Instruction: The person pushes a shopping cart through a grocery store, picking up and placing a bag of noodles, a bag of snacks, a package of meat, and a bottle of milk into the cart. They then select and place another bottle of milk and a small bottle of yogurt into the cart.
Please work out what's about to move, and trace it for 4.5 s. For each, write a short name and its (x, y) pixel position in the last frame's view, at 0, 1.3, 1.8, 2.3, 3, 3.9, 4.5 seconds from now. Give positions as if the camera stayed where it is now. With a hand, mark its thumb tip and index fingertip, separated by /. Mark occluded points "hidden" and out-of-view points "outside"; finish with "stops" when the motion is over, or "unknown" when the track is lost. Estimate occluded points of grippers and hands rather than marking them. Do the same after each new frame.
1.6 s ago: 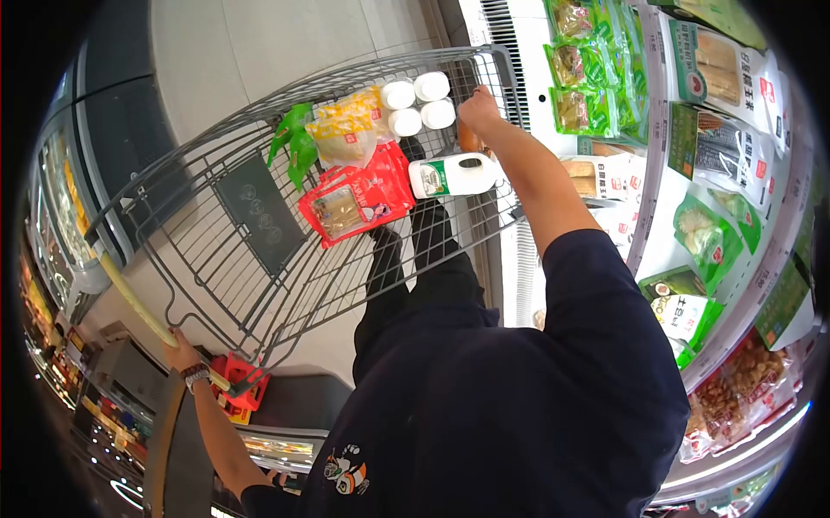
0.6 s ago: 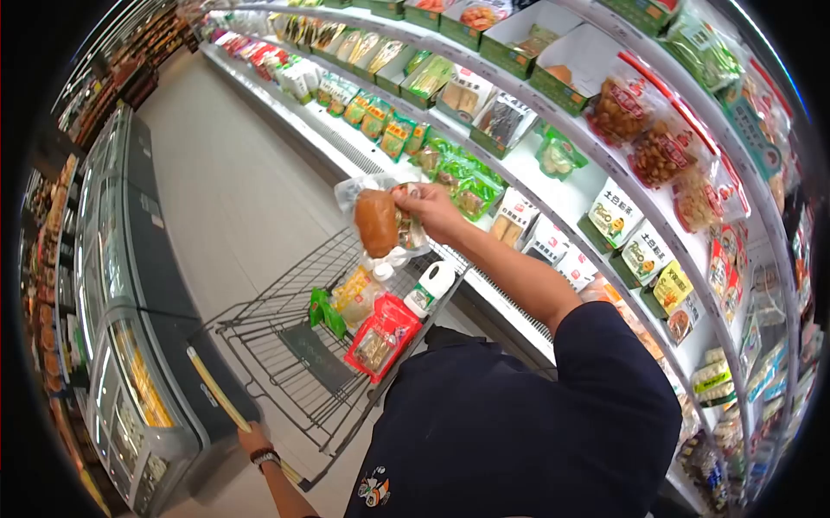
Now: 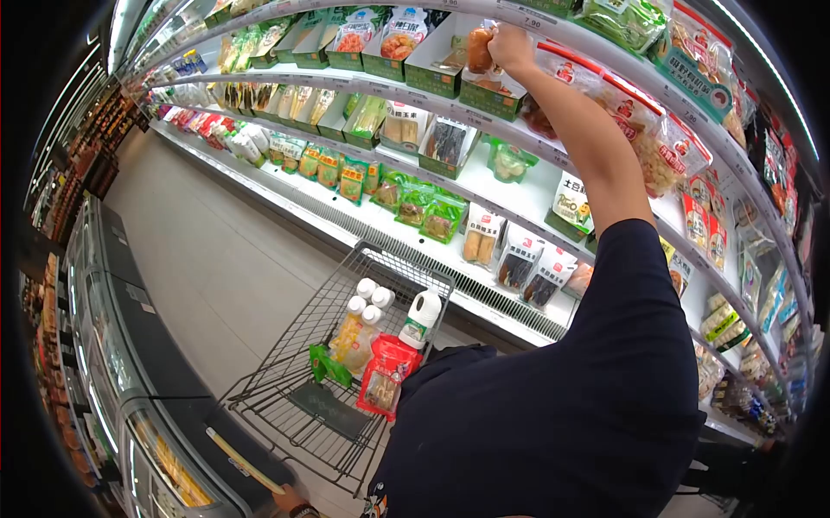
gray wire shopping cart with yellow handle: (340, 376) (333, 377) (331, 386) (330, 395) (338, 361) (339, 369) (339, 373)
clear vacuum pack of brown food: (481, 49) (494, 79) (501, 83) (509, 89) (509, 89) (509, 89) hidden
right hand: (494, 37)/(497, 39) (484, 70)/(491, 71) (477, 71)/(482, 78) (422, 226)/(417, 212) (433, 326)/(441, 322) (446, 291)/(447, 274) (441, 303)/(444, 278)

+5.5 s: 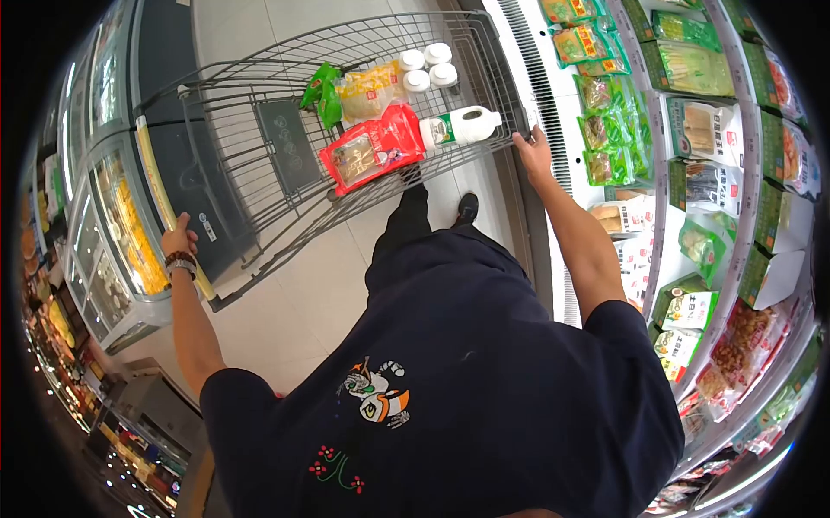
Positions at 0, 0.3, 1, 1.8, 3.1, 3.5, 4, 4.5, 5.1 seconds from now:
gray wire shopping cart with yellow handle: (331, 136) (332, 125) (364, 145) (397, 210) (481, 330) (489, 316) (501, 316) (479, 311) (436, 277)
left hand: (185, 212)/(187, 217) (197, 213)/(201, 222) (261, 280)/(263, 284) (314, 310)/(303, 307) (398, 386)/(391, 384) (392, 371)/(383, 363) (419, 377)/(400, 384) (401, 396)/(391, 403) (353, 364)/(350, 373)
right hand: (514, 134)/(533, 128) (503, 157)/(519, 150) (495, 152)/(498, 145) (517, 191)/(526, 166) (539, 357)/(548, 350) (546, 355)/(550, 346) (555, 348)/(556, 344) (534, 371)/(537, 368) (512, 346)/(516, 341)

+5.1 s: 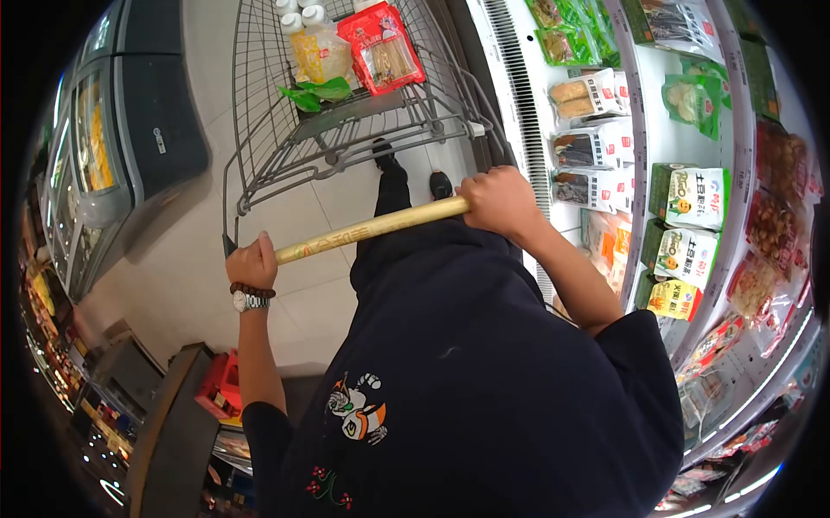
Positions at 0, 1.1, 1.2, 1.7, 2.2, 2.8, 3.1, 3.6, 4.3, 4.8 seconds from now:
gray wire shopping cart with yellow handle: (353, 97) outside outside hidden hidden hidden hidden hidden hidden hidden
left hand: (263, 232)/(265, 255) outside/(219, 16) outside/(221, 6) unknown
right hand: (473, 205)/(477, 197) outside outside unknown

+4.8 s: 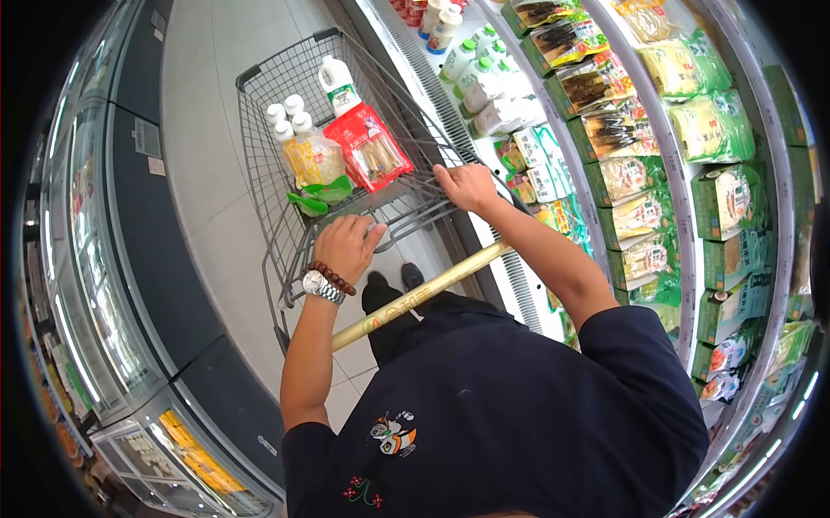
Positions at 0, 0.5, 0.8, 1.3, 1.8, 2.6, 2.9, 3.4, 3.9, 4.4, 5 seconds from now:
gray wire shopping cart with yellow handle: (353, 168) (316, 103) (318, 81) (349, 57) (364, 57) (371, 56) (373, 54) (376, 57) (375, 55) (371, 54) (367, 54)
left hand: (384, 229)/(369, 222) (350, 157)/(345, 149) (341, 133)/(337, 126) (343, 118)/(341, 110) (356, 110)/(355, 103) (359, 109)/(357, 103) (361, 105)/(359, 97) (363, 109)/(359, 102) (362, 106)/(358, 100) stops
right hand: (437, 169)/(451, 188) (412, 96)/(418, 108) (488, 55)/(491, 57) (490, 67)/(500, 60) (487, 71)/(498, 68) (498, 83)/(512, 80) (508, 111)/(517, 107) (510, 115)/(516, 110) (498, 89)/(508, 80) (497, 91)/(505, 88) (473, 56)/(478, 46)

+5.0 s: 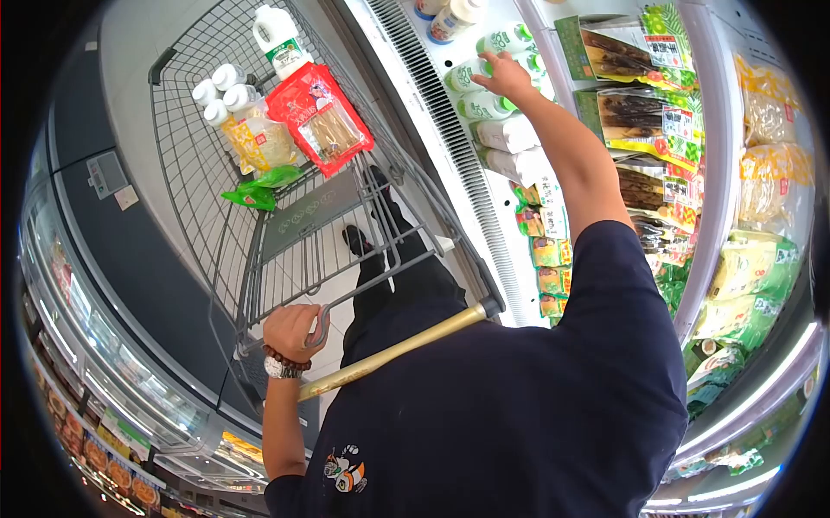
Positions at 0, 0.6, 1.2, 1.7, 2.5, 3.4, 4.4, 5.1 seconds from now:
gray wire shopping cart with yellow handle: (301, 171) (284, 165) (264, 270) (269, 313) (262, 303) (270, 306) (266, 311) (263, 295)
left hand: (322, 309)/(317, 311) (314, 303)/(309, 310) (325, 326)/(313, 333) (303, 365)/(282, 340) (319, 359)/(294, 340) (316, 352)/(299, 337) (314, 350)/(299, 343) (314, 343)/(300, 332)
right hand: (474, 77)/(482, 53) (465, 77)/(481, 47) (435, 281)/(436, 262) (441, 341)/(450, 308) (454, 337)/(426, 314) (459, 331)/(435, 312) (461, 332)/(435, 311) (462, 321)/(439, 299)

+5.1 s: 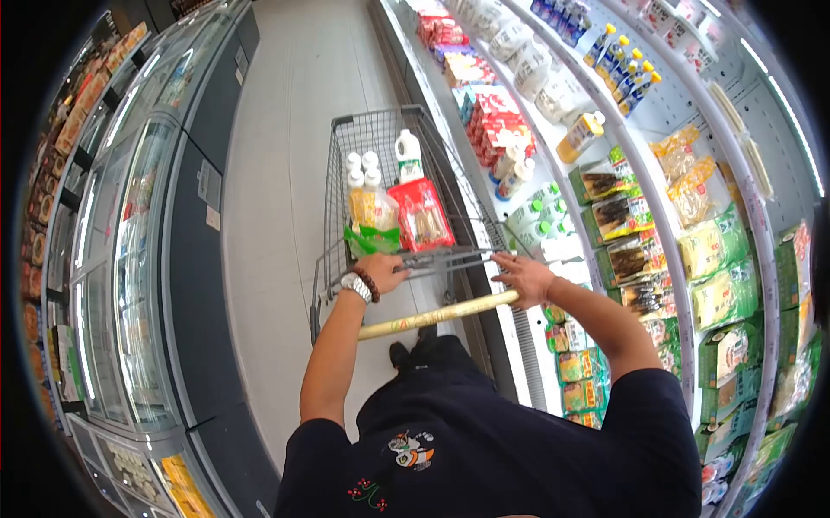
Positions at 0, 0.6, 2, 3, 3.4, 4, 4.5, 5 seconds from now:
gray wire shopping cart with yellow handle: (399, 223) (397, 213) (363, 91) (340, 32) (338, 21) (332, 9) (334, 3) outside
left hand: (407, 273)/(396, 272) (412, 262)/(399, 262) (366, 129)/(355, 130) (345, 48)/(340, 51) (339, 35)/(334, 37) (332, 25)/(327, 25) (335, 15)/(331, 15) (321, 2)/outside
right hand: (509, 300)/(496, 279) (511, 288)/(497, 269) (442, 138)/(432, 126) (404, 30)/(405, 41) (393, 22)/(396, 31) (375, 5)/(379, 14) (374, 2)/(381, 4) (376, 4)/(379, 2)

